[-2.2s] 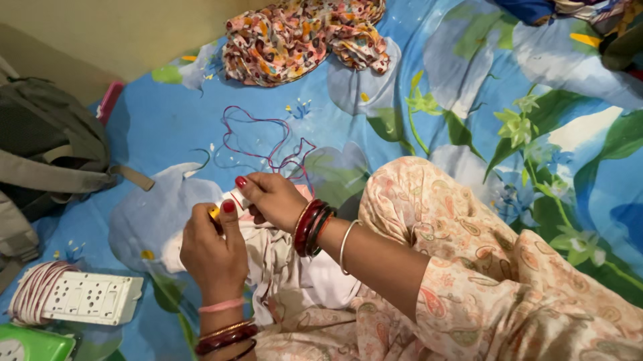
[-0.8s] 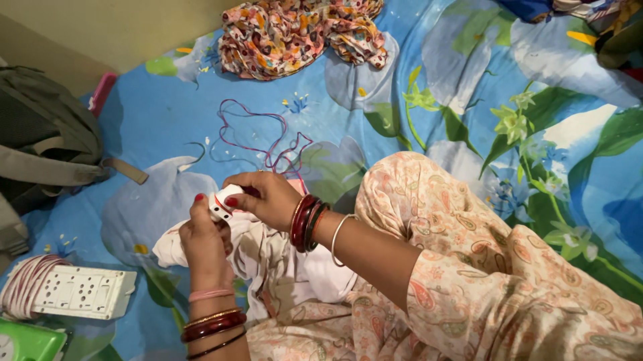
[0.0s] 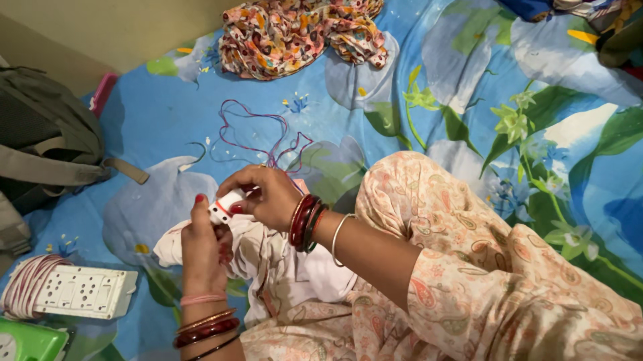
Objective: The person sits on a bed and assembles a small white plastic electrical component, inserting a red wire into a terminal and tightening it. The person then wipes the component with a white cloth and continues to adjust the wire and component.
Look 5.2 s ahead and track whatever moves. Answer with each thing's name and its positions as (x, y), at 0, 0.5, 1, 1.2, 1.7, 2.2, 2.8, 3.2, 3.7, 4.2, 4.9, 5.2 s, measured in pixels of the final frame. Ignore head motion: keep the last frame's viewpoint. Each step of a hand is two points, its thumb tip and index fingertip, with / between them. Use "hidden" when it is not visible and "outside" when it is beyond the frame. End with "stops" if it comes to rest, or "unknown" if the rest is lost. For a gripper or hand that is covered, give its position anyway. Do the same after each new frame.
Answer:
white plastic bulb holder: (225, 207) (230, 197) (237, 194) (237, 195) (231, 194) (235, 195) (229, 198) (225, 201) (220, 205) (219, 207) (222, 204) (225, 204)
left hand: (198, 196)/(217, 221) (226, 204)/(218, 194) (228, 203)/(216, 191) (217, 201)/(216, 205) (208, 198)/(216, 209) (211, 199)/(223, 201) (200, 206)/(211, 204) (191, 208)/(200, 201) (198, 217)/(190, 205) (197, 220)/(186, 204) (197, 217)/(192, 205) (202, 215)/(200, 203)
right hand: (238, 209)/(224, 192) (245, 195)/(232, 183) (248, 190)/(238, 178) (246, 195)/(237, 181) (245, 199)/(233, 179) (250, 196)/(235, 178) (252, 188)/(238, 171) (259, 198)/(239, 179) (260, 209)/(235, 184) (257, 209)/(232, 184) stops

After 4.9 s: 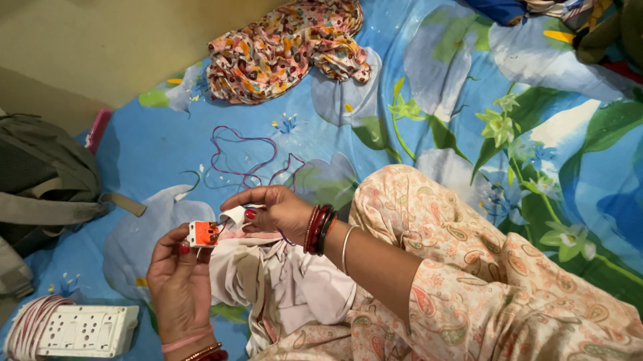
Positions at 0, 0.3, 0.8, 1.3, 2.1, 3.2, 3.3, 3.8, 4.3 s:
left hand: (189, 244)/(183, 232) (193, 242)/(191, 230) (194, 238)/(191, 228) (189, 233)/(192, 227) (198, 234)/(198, 225) (200, 235)/(213, 231) (207, 236)/(207, 224) (211, 237)/(212, 224) (216, 245)/(205, 225)
right hand: (250, 230)/(226, 208) (246, 231)/(226, 210) (240, 226)/(223, 213) (236, 223)/(219, 210) (229, 230)/(223, 212) (218, 220)/(238, 239) (221, 216)/(243, 239) stops

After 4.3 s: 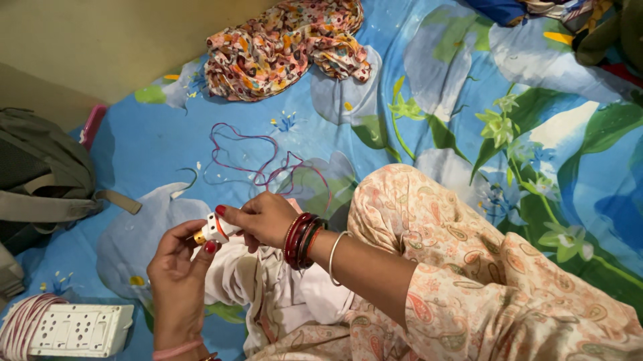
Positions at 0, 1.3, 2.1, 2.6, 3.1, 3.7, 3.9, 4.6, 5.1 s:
white plastic bulb holder: (217, 229) (221, 230) (211, 229) (215, 228) (218, 230) (205, 225) stops
left hand: (214, 243)/(202, 222) (202, 238)/(211, 228) (182, 229)/(201, 240) (205, 232)/(208, 227) (212, 234)/(210, 228) (198, 230)/(208, 230) (203, 229)/(213, 229) (203, 225)/(209, 221) (199, 230)/(207, 226)
right hand: (219, 211)/(241, 238) (221, 215)/(237, 236) (217, 236)/(223, 214) (233, 230)/(224, 213) (232, 209)/(248, 232) (219, 230)/(218, 212) (222, 228)/(221, 211) (214, 219)/(219, 205) (216, 235)/(216, 211)

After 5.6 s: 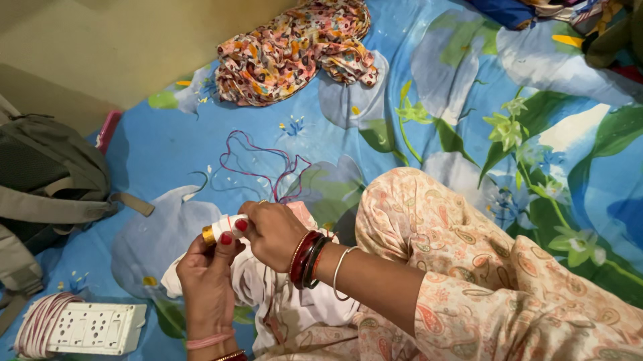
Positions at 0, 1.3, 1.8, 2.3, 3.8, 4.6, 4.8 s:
white plastic bulb holder: (225, 229) (240, 214) (245, 217) (247, 213) (245, 212) (241, 226) (236, 234)
white cloth: (281, 290) (277, 279) (277, 278) (263, 266) (275, 274) (280, 277) (280, 282)
left hand: (227, 236)/(227, 227) (188, 259)/(187, 249) (211, 265)/(209, 257) (160, 233)/(173, 228) (219, 227)/(202, 222) (217, 230)/(205, 241) (211, 225)/(198, 241)
right hand: (245, 223)/(244, 223) (246, 215)/(251, 210) (252, 223)/(250, 206) (252, 228)/(251, 204) (252, 225)/(241, 198) (249, 240)/(232, 215) (243, 249)/(219, 221)

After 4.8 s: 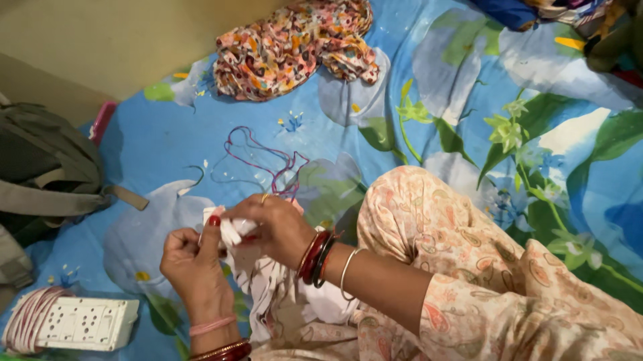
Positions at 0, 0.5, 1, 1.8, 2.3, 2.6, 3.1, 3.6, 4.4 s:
white plastic bulb holder: (238, 230) (237, 233) (243, 218) (237, 214) (245, 210) (244, 222) (241, 209) (243, 205) (239, 212)
white cloth: (281, 279) (278, 281) (277, 269) (276, 270) (274, 266) (281, 269) (287, 271) (283, 266) (286, 270)
left hand: (211, 220)/(198, 236) (218, 221)/(205, 231) (225, 220)/(205, 222) (223, 220)/(199, 218) (175, 240)/(168, 237) (192, 232)/(189, 221) (226, 223)/(225, 212) (228, 219)/(226, 216) (221, 220)/(225, 214)
right hand: (245, 245)/(221, 216) (243, 246)/(223, 219) (245, 232)/(241, 209) (242, 227)/(242, 213) (255, 217)/(239, 195) (255, 226)/(238, 213) (255, 209)/(238, 194) (250, 217)/(240, 192) (240, 226)/(242, 202)

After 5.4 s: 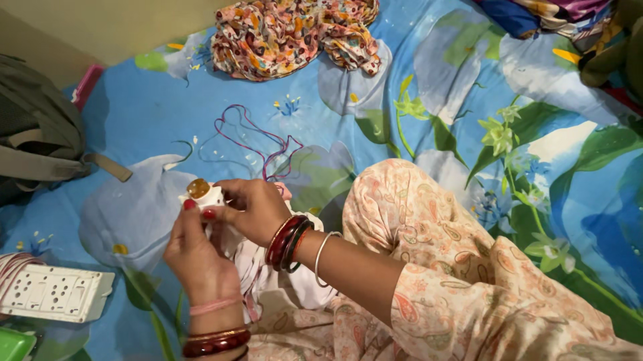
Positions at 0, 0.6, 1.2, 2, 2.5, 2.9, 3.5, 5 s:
white plastic bulb holder: (206, 196) (219, 194) (207, 215) (217, 202) (233, 192) (225, 192) (213, 199) (226, 214)
thin red wire: (259, 143) (256, 145) (257, 144) (258, 149) (261, 148) (256, 150) (253, 151) (276, 149)
left hand: (188, 208)/(199, 204) (207, 211)/(215, 202) (190, 210)/(207, 197) (192, 214)/(208, 202) (171, 218)/(190, 213) (224, 207)/(194, 190) (203, 204)/(209, 211) (200, 213)/(219, 212)
right hand: (216, 215)/(217, 192) (223, 203)/(230, 185) (219, 224)/(212, 203) (229, 199)/(220, 197) (243, 193)/(239, 191) (240, 189)/(231, 192) (228, 199)/(220, 197) (226, 221)/(220, 203)

